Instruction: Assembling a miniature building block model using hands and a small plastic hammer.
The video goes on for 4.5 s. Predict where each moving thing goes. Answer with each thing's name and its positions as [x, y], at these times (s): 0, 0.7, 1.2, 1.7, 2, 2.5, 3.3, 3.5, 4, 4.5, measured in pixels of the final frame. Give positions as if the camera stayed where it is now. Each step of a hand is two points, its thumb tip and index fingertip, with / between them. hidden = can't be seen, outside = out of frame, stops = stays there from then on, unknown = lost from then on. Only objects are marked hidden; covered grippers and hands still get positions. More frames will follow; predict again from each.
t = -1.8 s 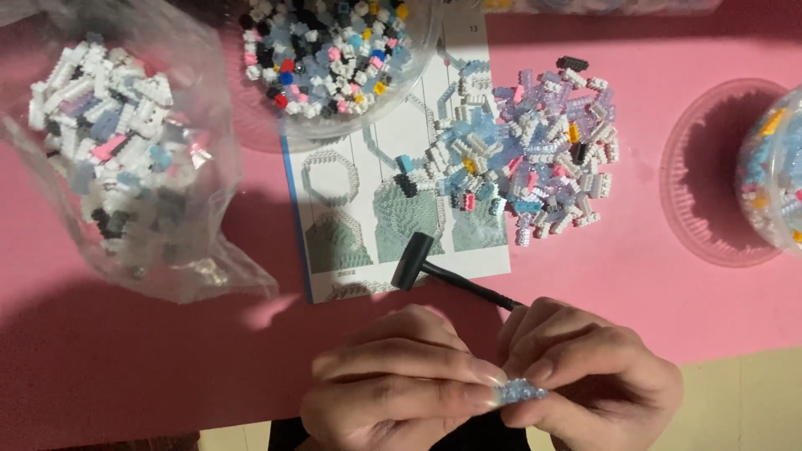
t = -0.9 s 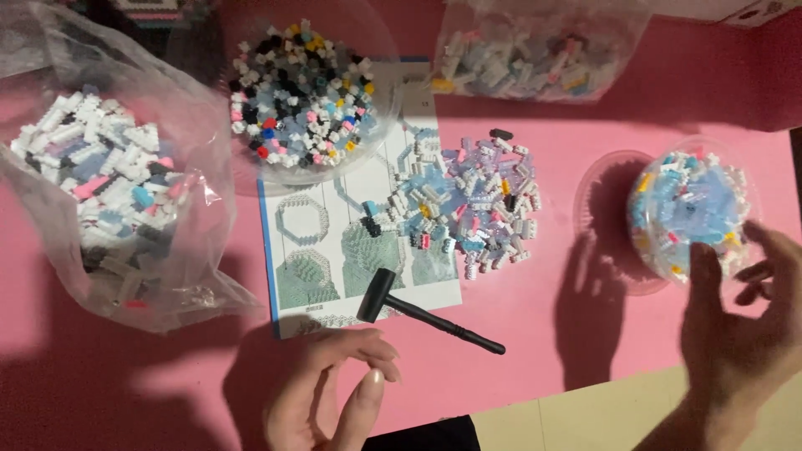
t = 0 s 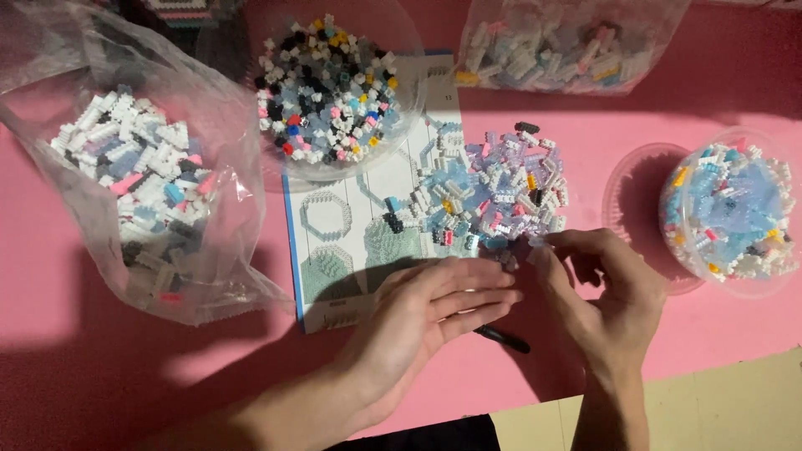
handful of translucent blue blocks: hidden hidden hidden [387, 259] [384, 261] [389, 252] [375, 258] [371, 255] [332, 353] [323, 347]
left hand: [463, 262]/[500, 272] [471, 271]/[482, 269] [428, 246]/[441, 252] [391, 224]/[430, 219] [367, 203]/[433, 211] [362, 205]/[429, 206] [352, 204]/[416, 203] [352, 203]/[412, 202] [319, 299]/[370, 293] [303, 297]/[339, 280]
right hand: [546, 249]/[547, 246] [478, 297]/[493, 278] [521, 262]/[521, 256] [536, 167]/[535, 150] [539, 168]/[541, 150] [478, 163]/[473, 133] [464, 119]/[448, 110] [449, 128]/[463, 128] [340, 231]/[344, 221] [343, 303]/[352, 261]

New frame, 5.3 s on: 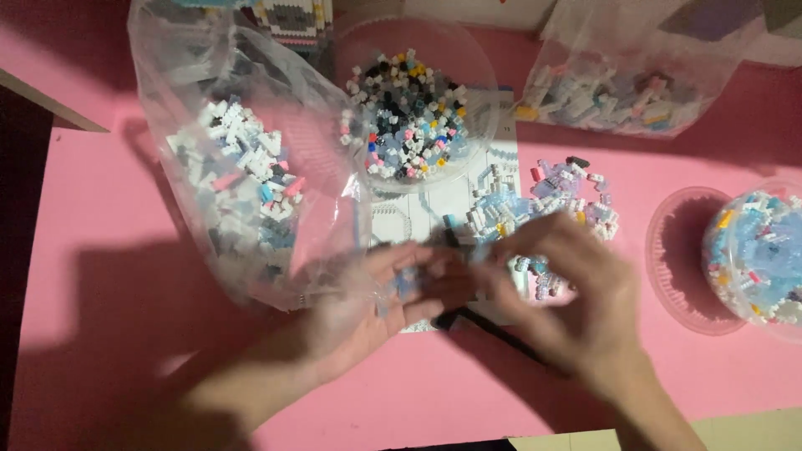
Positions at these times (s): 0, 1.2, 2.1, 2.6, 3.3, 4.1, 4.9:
left hand: [409, 243]/[452, 254] [412, 243]/[461, 265] [387, 233]/[452, 256] [376, 227]/[447, 249] [366, 217]/[448, 242] [364, 214]/[444, 241] [373, 222]/[450, 245]
right hand: [481, 265]/[497, 248] [479, 302]/[497, 234] [443, 297]/[447, 282] [495, 222]/[493, 219] [488, 205]/[490, 189] [476, 194]/[484, 189] [521, 216]/[523, 200]

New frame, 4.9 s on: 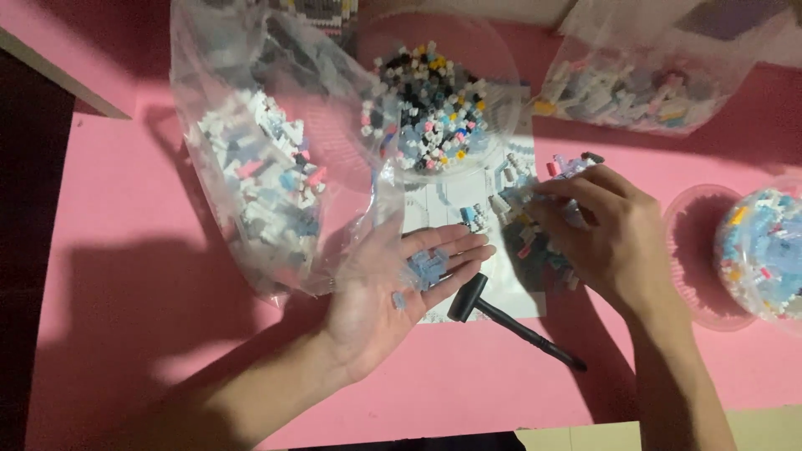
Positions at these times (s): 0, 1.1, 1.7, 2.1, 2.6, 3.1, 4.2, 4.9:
handful of translucent blue blocks: [427, 267] [431, 262] [424, 256] [408, 233] [423, 256] [427, 258] [422, 251] [430, 269]
left hand: [396, 207]/[468, 232] [410, 217]/[469, 229] [396, 210]/[452, 222] [354, 192]/[403, 211] [404, 225]/[411, 230] [408, 218]/[465, 228] [402, 216]/[447, 224] [418, 225]/[449, 236]
right hand: [536, 207]/[539, 191] [524, 240]/[522, 202] [517, 251]/[514, 230] [522, 252]/[530, 237] [482, 257]/[489, 238] [505, 188]/[522, 178] [521, 232]/[530, 200] [467, 272]/[475, 229]

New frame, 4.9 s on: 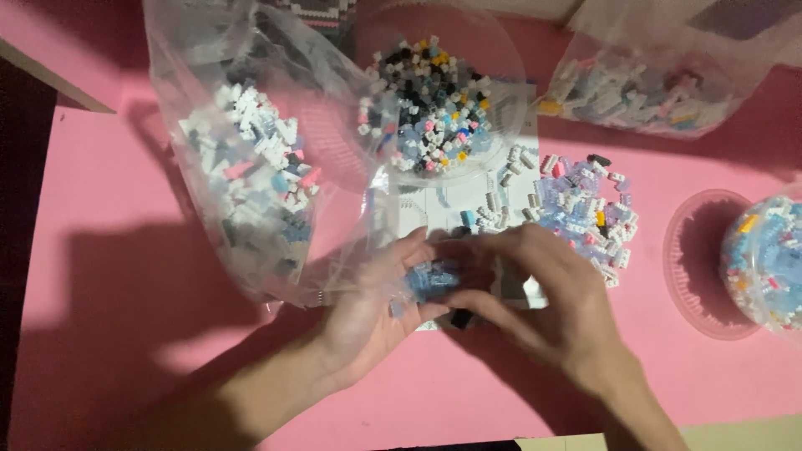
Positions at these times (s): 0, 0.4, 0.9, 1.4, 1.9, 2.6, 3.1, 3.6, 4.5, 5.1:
handful of translucent blue blocks: [431, 278] [430, 278] [439, 286] [441, 287] [440, 288] [438, 284] [443, 293] [442, 293] [440, 291] [452, 322]
left hand: [419, 232]/[451, 243] [416, 231]/[447, 250] [424, 233]/[468, 249] [431, 233]/[487, 264] [430, 233]/[485, 262] [425, 238]/[479, 255] [439, 239]/[489, 269] [435, 239]/[488, 270] [438, 267]/[489, 275] [465, 290]/[504, 293]
right hand: [469, 283]/[478, 238] [583, 170]/[580, 151] [502, 272]/[498, 250] [577, 157]/[570, 142] [584, 165]/[552, 152] [556, 217]/[550, 200] [541, 184]/[559, 185] [557, 182]/[558, 176] [551, 180]/[542, 165] [419, 258]/[424, 252]

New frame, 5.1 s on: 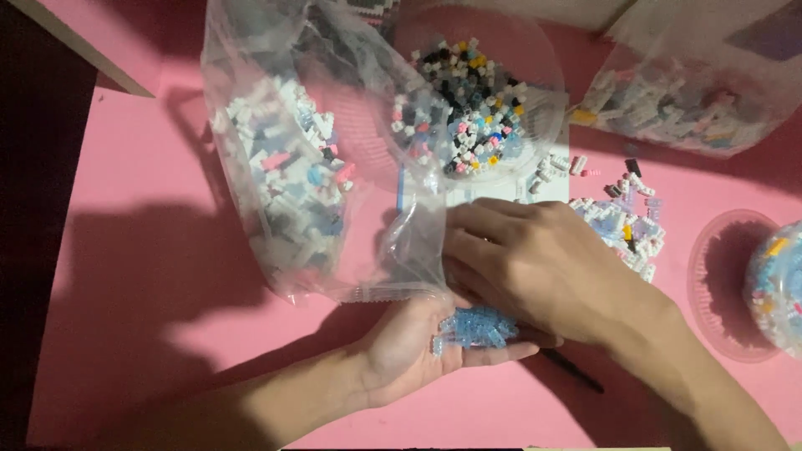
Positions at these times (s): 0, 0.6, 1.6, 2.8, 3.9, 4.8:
handful of translucent blue blocks: [476, 328] [452, 307] [466, 293] stops
left hand: [492, 297]/[530, 302] [465, 269]/[451, 282] [464, 248]/[514, 268] [470, 264]/[502, 267] [465, 266]/[509, 276] [470, 268]/[512, 280]
right hand: [449, 261]/[454, 256] [478, 337]/[488, 313] [655, 220]/[660, 212] [561, 272]/[567, 231] [581, 282]/[582, 268] [565, 276]/[573, 268]

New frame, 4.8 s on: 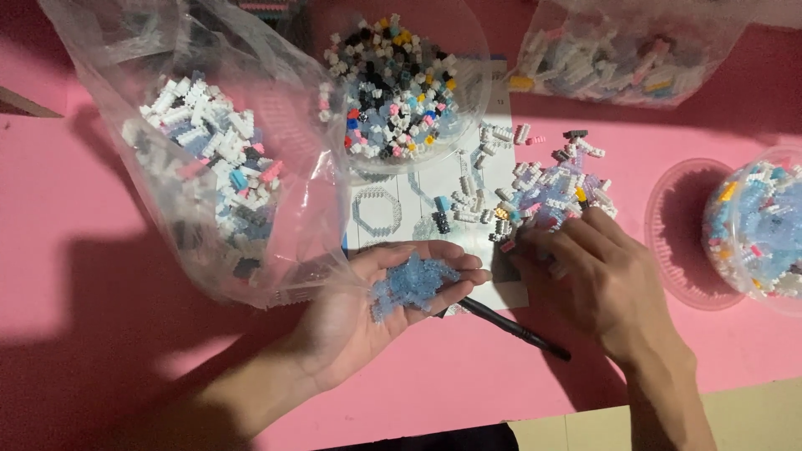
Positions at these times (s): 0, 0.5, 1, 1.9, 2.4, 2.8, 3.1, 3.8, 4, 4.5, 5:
right hand: [519, 247]/[526, 238] [723, 249]/[702, 263] [543, 285]/[548, 268] [560, 276]/[570, 267] [658, 258]/[679, 275] [714, 231]/[693, 286] [588, 274]/[593, 255] [693, 243]/[683, 274] [606, 262]/[631, 280] [542, 254]/[552, 236] [634, 228]/[643, 261]

